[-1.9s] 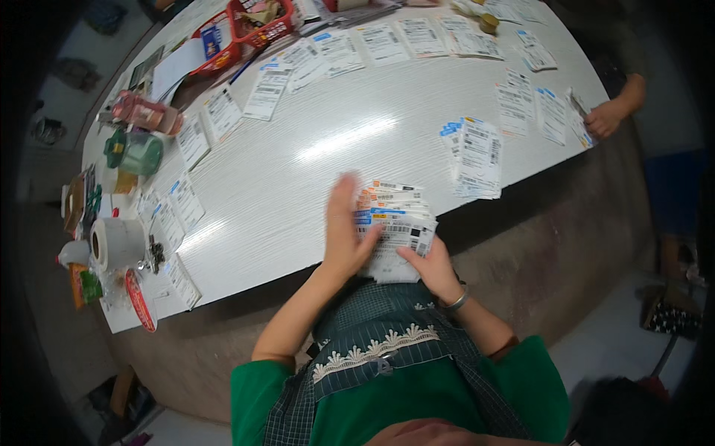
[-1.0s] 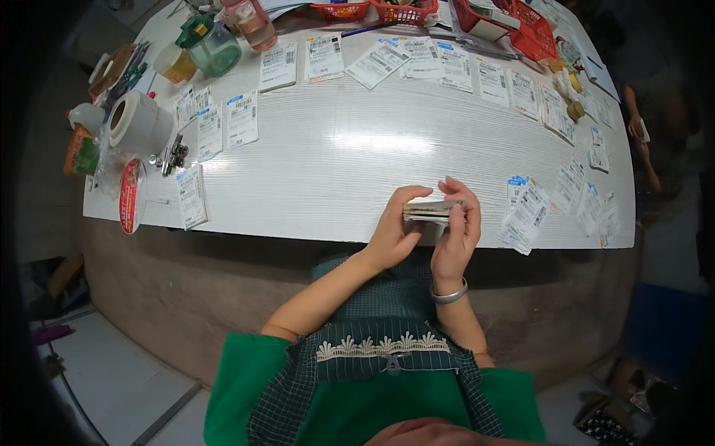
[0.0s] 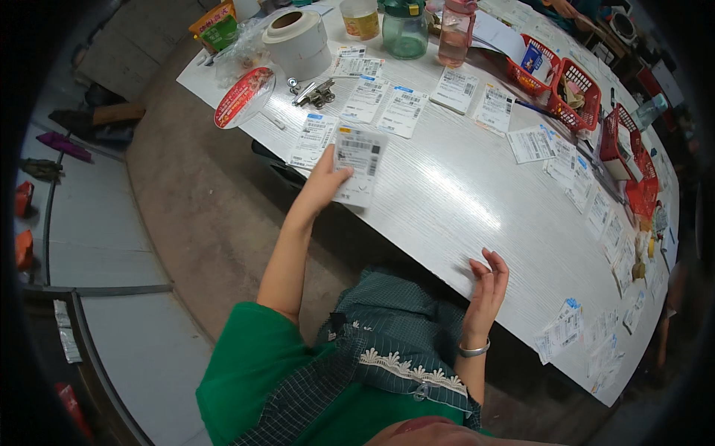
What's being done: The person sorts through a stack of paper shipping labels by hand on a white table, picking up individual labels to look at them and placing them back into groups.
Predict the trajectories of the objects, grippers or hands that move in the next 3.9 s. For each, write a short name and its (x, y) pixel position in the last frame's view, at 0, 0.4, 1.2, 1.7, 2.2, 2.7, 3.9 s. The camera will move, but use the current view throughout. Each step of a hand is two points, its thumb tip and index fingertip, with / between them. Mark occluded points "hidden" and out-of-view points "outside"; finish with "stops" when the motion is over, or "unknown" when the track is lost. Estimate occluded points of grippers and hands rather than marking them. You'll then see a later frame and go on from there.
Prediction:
thick stack of mixed shipping labels: (560, 330) (560, 330) (554, 338) (542, 341) (549, 309) (534, 295) (477, 236)
left hand: (351, 169)/(350, 148) (349, 159)/(336, 133) (553, 321)/(574, 313) (526, 326)/(547, 277) (506, 294)/(530, 265) (498, 281)/(506, 272) (461, 240)/(468, 219)
right hand: (491, 270)/(492, 252) (490, 291)/(499, 275) (532, 368)/(533, 356) (515, 339)/(521, 331) (534, 312)/(558, 298) (544, 299)/(547, 289) (574, 319)/(589, 329)

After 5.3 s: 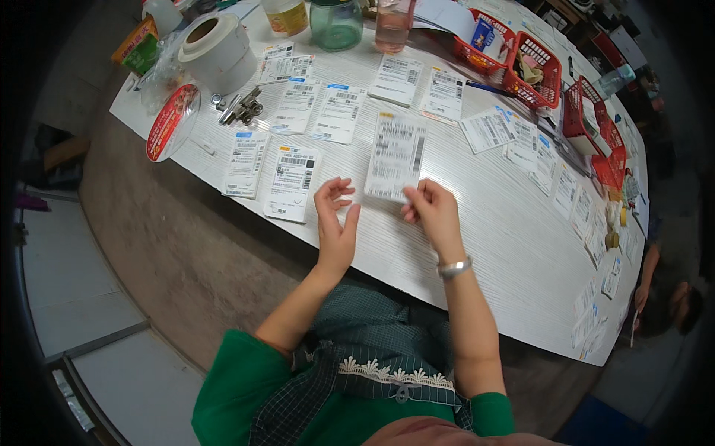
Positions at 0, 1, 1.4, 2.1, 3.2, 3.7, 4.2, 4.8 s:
thick stack of mixed shipping labels: (395, 156) (382, 136) stops
stack of blue-header shipping labels: (295, 105) (295, 105) (295, 105) (295, 105) (296, 104) (413, 223) (458, 272) (458, 275)
left hand: (359, 209)/(344, 183) (379, 256)/(387, 246) (233, 211)/(228, 190) (264, 110)/(264, 96) (294, 101)/(281, 95) (421, 226)/(419, 208) (447, 294)/(446, 295) (447, 297)/(445, 291)
right hand: (405, 191)/(405, 201) (421, 225)/(423, 232) (392, 223)/(391, 227) (442, 270)/(442, 266) (452, 274)/(454, 270) (435, 277)/(437, 266) (466, 302)/(461, 306) (465, 305)/(465, 313)

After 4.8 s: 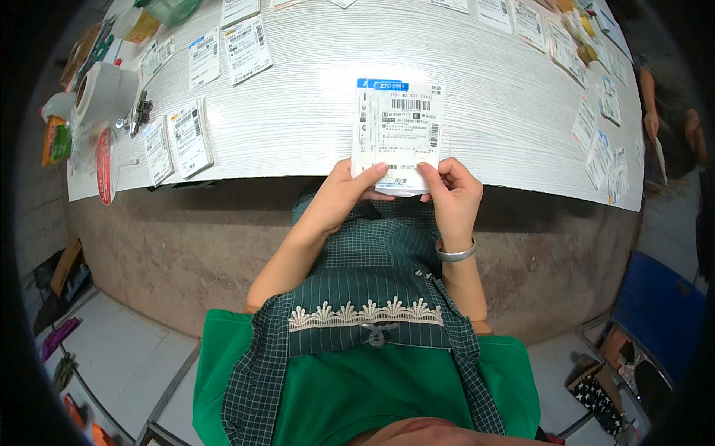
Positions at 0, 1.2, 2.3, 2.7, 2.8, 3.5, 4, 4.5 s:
stack of blue-header shipping labels: (398, 136) (399, 135) (393, 129) (391, 132) (390, 132) (388, 132) (374, 125) (319, 121)
small bunch of blue-header shipping labels: hidden hidden hidden hidden hidden hidden (449, 125) (452, 110)
left hand: (385, 164)/(390, 160) (384, 163)/(393, 161) (378, 154)/(387, 155) (372, 154)/(384, 154) (372, 156)/(383, 155) (373, 160)/(382, 158) (376, 163)/(377, 151) (336, 155)/(339, 144)
right hand: (419, 166)/(425, 177) (425, 167)/(436, 179) (419, 161)/(433, 176) (418, 164)/(430, 176) (417, 164)/(428, 175) (420, 167)/(431, 179) (455, 154)/(466, 160) (415, 132)/(428, 141)

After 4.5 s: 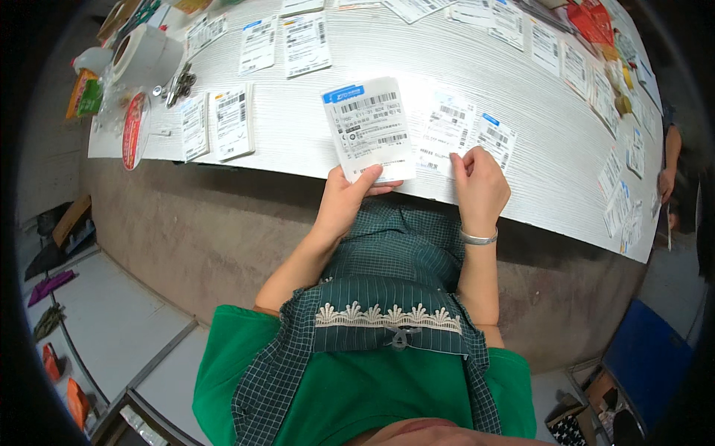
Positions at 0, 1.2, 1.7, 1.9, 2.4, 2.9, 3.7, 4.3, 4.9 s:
stack of blue-header shipping labels: (370, 130) (401, 144) (401, 140) (406, 145) (345, 159) (335, 146) (360, 142) (407, 188) (429, 129)
small bunch of blue-header shipping labels: (495, 143) (492, 159) (497, 157) (497, 157) (497, 157) (497, 157) (497, 157) (497, 157) (482, 160)
single blue-header shipping label: hidden hidden (456, 152) (532, 167) (544, 184) stops
left hand: (382, 168)/(385, 156) (410, 186)/(411, 172) (407, 177)/(417, 172) (408, 181)/(413, 171) (379, 201)/(373, 177) (353, 179)/(359, 167) (375, 180)/(385, 169) (403, 219)/(417, 222) (404, 223)/(414, 223)
right hand: (457, 158)/(468, 169) (476, 190)/(482, 199) (466, 186)/(473, 196) (529, 195)/(529, 207) (404, 202)/(418, 204) (447, 157)/(460, 168) (497, 174)/(497, 188) (453, 233)/(453, 235) (486, 189)/(493, 198)

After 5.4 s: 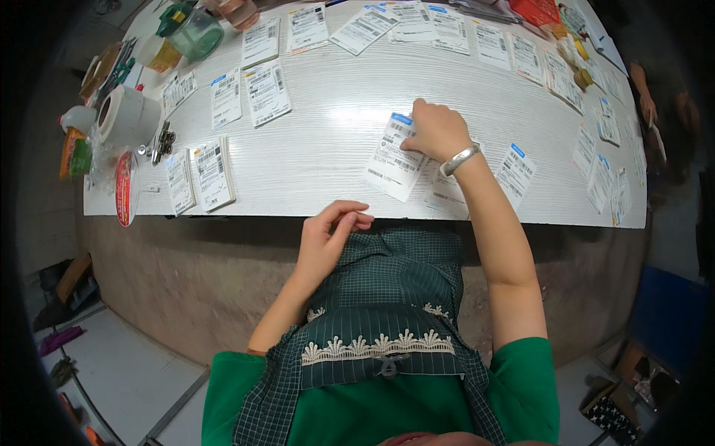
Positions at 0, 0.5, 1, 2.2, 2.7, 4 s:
stack of blue-header shipping labels: (397, 157) (363, 173) (330, 149) (332, 165) (360, 151) (386, 141)
small bunch of blue-header shipping labels: (449, 190) (463, 174) (414, 198) hidden (380, 170) hidden
left hand: (354, 213)/(364, 206) (351, 182)/(360, 173) (322, 164)/(333, 153) (327, 174)/(321, 152) (346, 168)/(344, 149) (349, 170)/(351, 142)
right hand: (409, 143)/(420, 125) (465, 146)/(472, 129) (451, 178)/(453, 175) (376, 171)/(371, 147) (529, 181)/(539, 167) (412, 145)/(417, 144)

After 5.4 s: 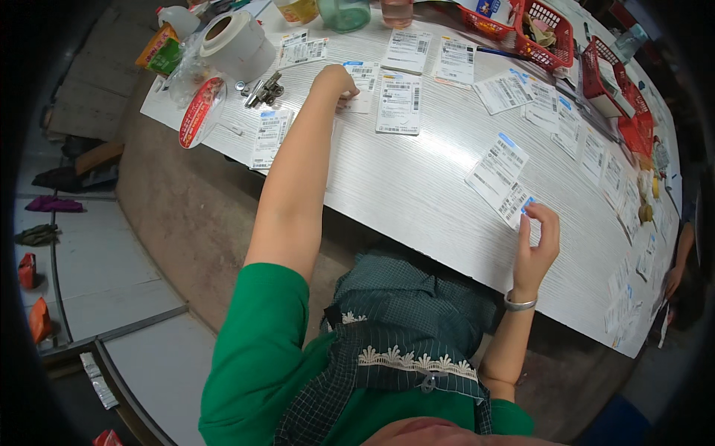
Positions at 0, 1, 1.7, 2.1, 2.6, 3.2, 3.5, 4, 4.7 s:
stack of blue-header shipping labels: (359, 87) (479, 225) (477, 220) (474, 218) (476, 218) (440, 184) (449, 185) (431, 157) (492, 184)
left hand: (354, 96)/(347, 97) (452, 237)/(466, 238) (461, 248)/(466, 241) (464, 256)/(468, 248) (455, 239)/(465, 241) (432, 225)/(441, 214) (431, 216)/(441, 213) (410, 175)/(420, 183) (415, 136)/(403, 117)
right hand: (526, 217)/(530, 210) (490, 252)/(495, 256) (528, 270)/(520, 273) (512, 266)/(509, 262) (526, 268)/(522, 262) (463, 258)/(466, 248) (488, 251)/(491, 247) (515, 213)/(514, 219) (525, 250)/(529, 248)

